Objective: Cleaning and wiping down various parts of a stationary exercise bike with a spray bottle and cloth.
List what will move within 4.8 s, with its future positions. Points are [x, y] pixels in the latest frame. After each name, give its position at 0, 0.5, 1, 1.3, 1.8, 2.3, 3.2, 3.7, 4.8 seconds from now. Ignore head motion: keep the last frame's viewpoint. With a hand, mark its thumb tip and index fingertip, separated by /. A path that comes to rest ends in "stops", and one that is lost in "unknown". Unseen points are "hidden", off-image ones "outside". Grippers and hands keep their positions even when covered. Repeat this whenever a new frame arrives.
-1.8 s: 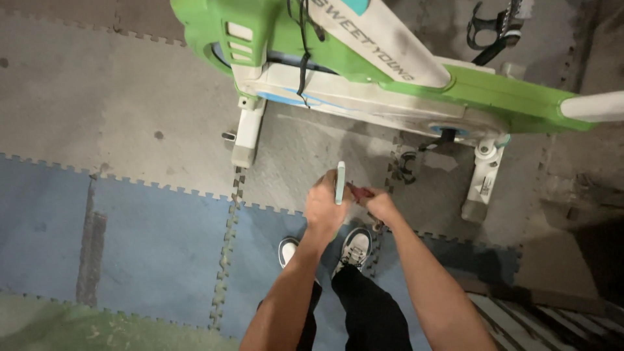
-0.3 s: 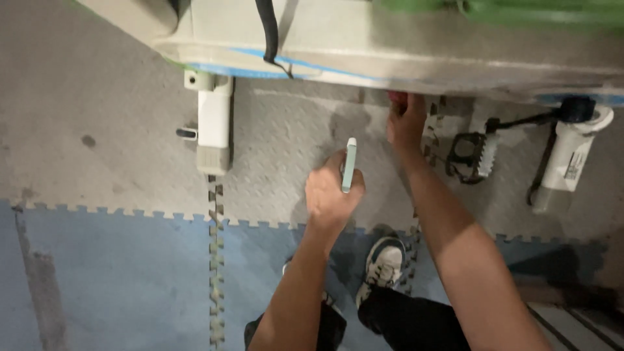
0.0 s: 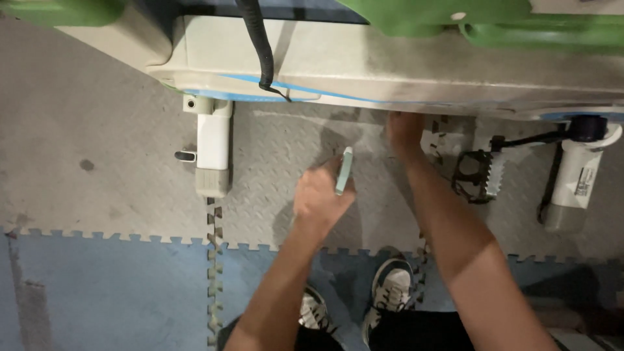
spray bottle with pale blue trigger head: [342, 175] [325, 170] [300, 167] [281, 174] [283, 175] [265, 172] [259, 161] [308, 161] [406, 172]
red and grey cloth: [395, 114] hidden hidden hidden hidden [259, 73] [228, 77] [329, 90] [425, 122]
left hand: [344, 182]/[343, 160] [327, 178]/[321, 156] [303, 172]/[299, 163] [281, 176]/[279, 161] [283, 179]/[281, 169] [268, 177]/[261, 150] [263, 165]/[252, 151] [310, 170]/[301, 159] [408, 178]/[408, 157]
right hand: [393, 105]/[397, 100] [308, 99]/[310, 89] [384, 84]/[391, 80] [286, 84]/[287, 71] [326, 89]/[326, 89] [271, 84]/[261, 61] [234, 93]/[222, 79] [337, 100]/[334, 83] [400, 120]/[402, 111]

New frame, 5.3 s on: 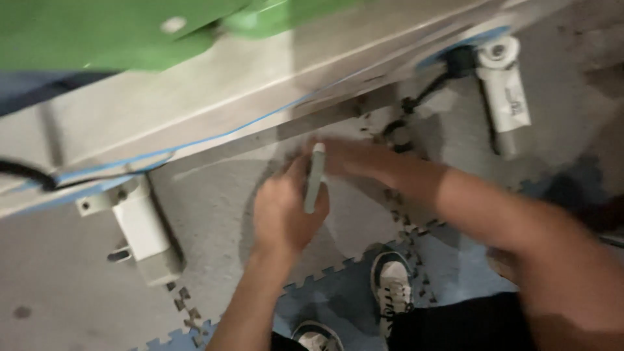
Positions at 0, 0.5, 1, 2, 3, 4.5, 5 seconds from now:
spray bottle with pale blue trigger head: [313, 183] [427, 199] [487, 200] outside hidden hidden hidden
red and grey cloth: [388, 111] [439, 108] [437, 101] [464, 201] outside outside hidden
left hand: [321, 186]/[314, 159] [434, 204]/[430, 186] [499, 205]/[490, 185] outside unknown
right hand: [326, 167]/[325, 163] [450, 130]/[434, 117] [441, 111]/[439, 107] [480, 220]/[464, 193] outside unknown

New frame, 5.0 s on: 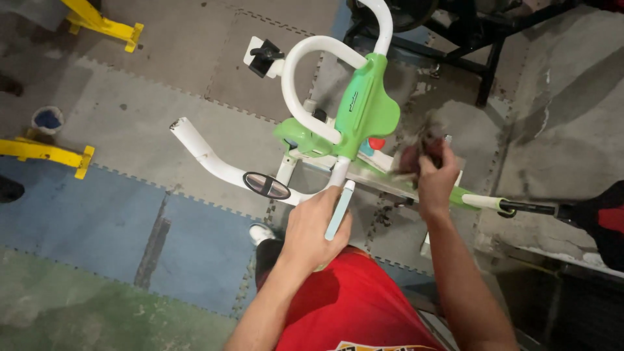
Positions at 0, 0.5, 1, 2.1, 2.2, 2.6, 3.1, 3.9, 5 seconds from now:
spray bottle with pale blue trigger head: [338, 214] [317, 216] [323, 213] [369, 189] [369, 191] [372, 189] [360, 192] [330, 221] [303, 226]
red and grey cloth: [419, 154] [374, 90] [394, 112] [386, 55] [383, 76] [370, 45] [393, 64] [292, 129] [321, 143]
left hand: [345, 214]/[340, 198] [328, 212]/[328, 184] [332, 213]/[342, 187] [376, 176]/[366, 159] [377, 176]/[367, 160] [378, 176]/[368, 156] [367, 176]/[359, 162] [339, 208]/[336, 195] [303, 207]/[300, 196]
right hand: [420, 158]/[426, 141] [378, 111]/[388, 82] [391, 127]/[394, 103] [373, 76]/[363, 59] [377, 95]/[367, 81] [373, 62]/[358, 55] [388, 79]/[383, 49] [306, 158]/[283, 143] [317, 175]/[307, 170]

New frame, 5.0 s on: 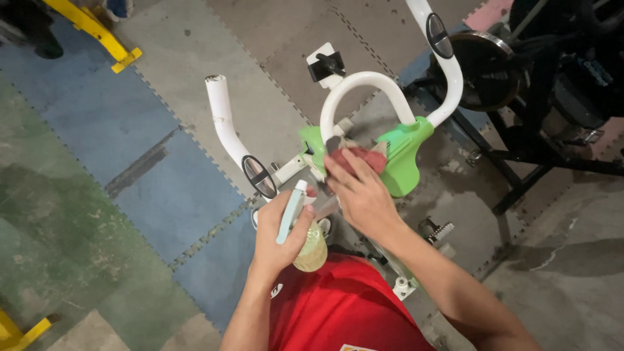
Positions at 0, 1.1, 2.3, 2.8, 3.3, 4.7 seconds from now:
spray bottle with pale blue trigger head: [297, 226] [283, 218] [260, 217] [257, 213] [256, 211] [282, 211]
red and grey cloth: [358, 159] [349, 193] [320, 140] [305, 110] [310, 89] [374, 202]
left hand: [310, 209]/[312, 196] [294, 202]/[298, 189] [278, 207]/[283, 192] [274, 203]/[279, 186] [273, 202]/[278, 186] [301, 201]/[306, 186]
right hand: [335, 186]/[328, 175] [347, 206]/[354, 172] [320, 139]/[331, 128] [293, 113]/[310, 100] [315, 73]/[309, 71] [366, 215]/[358, 191]

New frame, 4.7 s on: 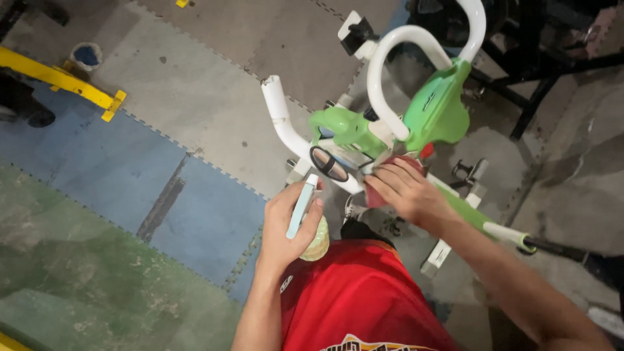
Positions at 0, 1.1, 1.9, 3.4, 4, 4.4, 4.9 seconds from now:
spray bottle with pale blue trigger head: [303, 216] [378, 195] [314, 186] [388, 39] outside stops
red and grey cloth: [388, 181] [439, 67] [421, 88] [524, 90] [461, 45] [452, 69] [468, 82]
left hand: [319, 202]/[319, 186] [390, 180]/[387, 168] [331, 169]/[334, 157] [390, 45]/[399, 34] outside outside outside/[420, 2]
right hand: [384, 196]/[370, 175] [431, 72]/[439, 65] [414, 87]/[420, 60] [520, 93]/[545, 79] [469, 36]/[447, 64] [448, 63]/[433, 89] [459, 77]/[464, 89]

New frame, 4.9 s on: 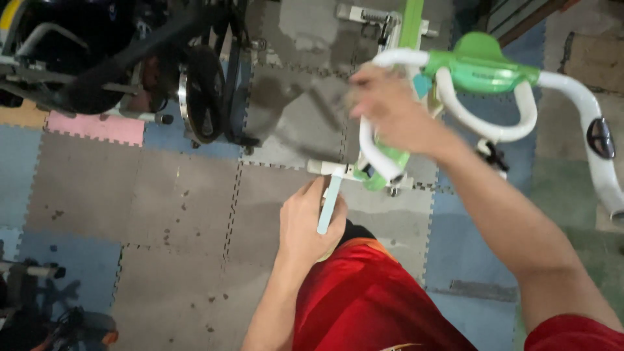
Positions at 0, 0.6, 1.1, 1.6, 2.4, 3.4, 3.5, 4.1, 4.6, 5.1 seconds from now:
spray bottle with pale blue trigger head: [329, 207] [323, 203] [326, 202] [339, 208] [349, 215] [394, 218] [394, 221] [386, 208] [376, 199] [368, 206]
red and grey cloth: [357, 96] [359, 100] [413, 119] [383, 115] [404, 142] [421, 238] [421, 242] [416, 144] [391, 117] [387, 114]
left hand: [339, 197]/[334, 188] [333, 197]/[329, 186] [338, 193]/[335, 177] [352, 201]/[351, 187] [363, 209]/[363, 191] [406, 206]/[401, 201] [405, 207]/[401, 201] [392, 199]/[389, 189] [381, 192]/[376, 184] [374, 201]/[370, 191]
right hand: [364, 108]/[359, 95] [361, 101]/[373, 115] [394, 94]/[406, 119] [365, 150]/[366, 152] [386, 118]/[382, 123] [425, 216]/[419, 212] [423, 222]/[419, 213] [415, 153]/[407, 136] [382, 135]/[383, 116] [388, 126]/[386, 123]

